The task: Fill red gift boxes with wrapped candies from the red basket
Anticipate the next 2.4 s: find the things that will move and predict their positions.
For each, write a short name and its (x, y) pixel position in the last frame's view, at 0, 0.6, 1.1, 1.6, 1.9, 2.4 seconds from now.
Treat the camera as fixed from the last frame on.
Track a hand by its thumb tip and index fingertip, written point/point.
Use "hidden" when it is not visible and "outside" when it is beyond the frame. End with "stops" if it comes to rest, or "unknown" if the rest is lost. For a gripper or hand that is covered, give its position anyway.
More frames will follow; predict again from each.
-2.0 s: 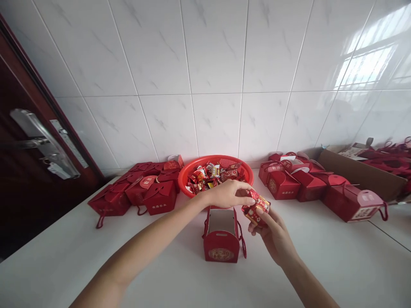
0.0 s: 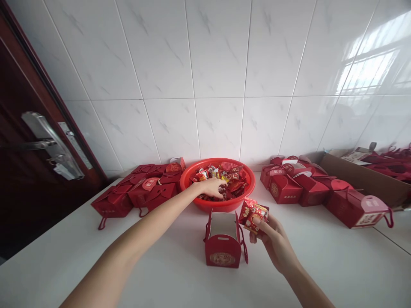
left hand: (221, 197)/(228, 189) (212, 173)/(211, 168) (220, 204)/(223, 205) (222, 205)/(222, 203) (221, 205)/(222, 205) (221, 199)/(224, 198)

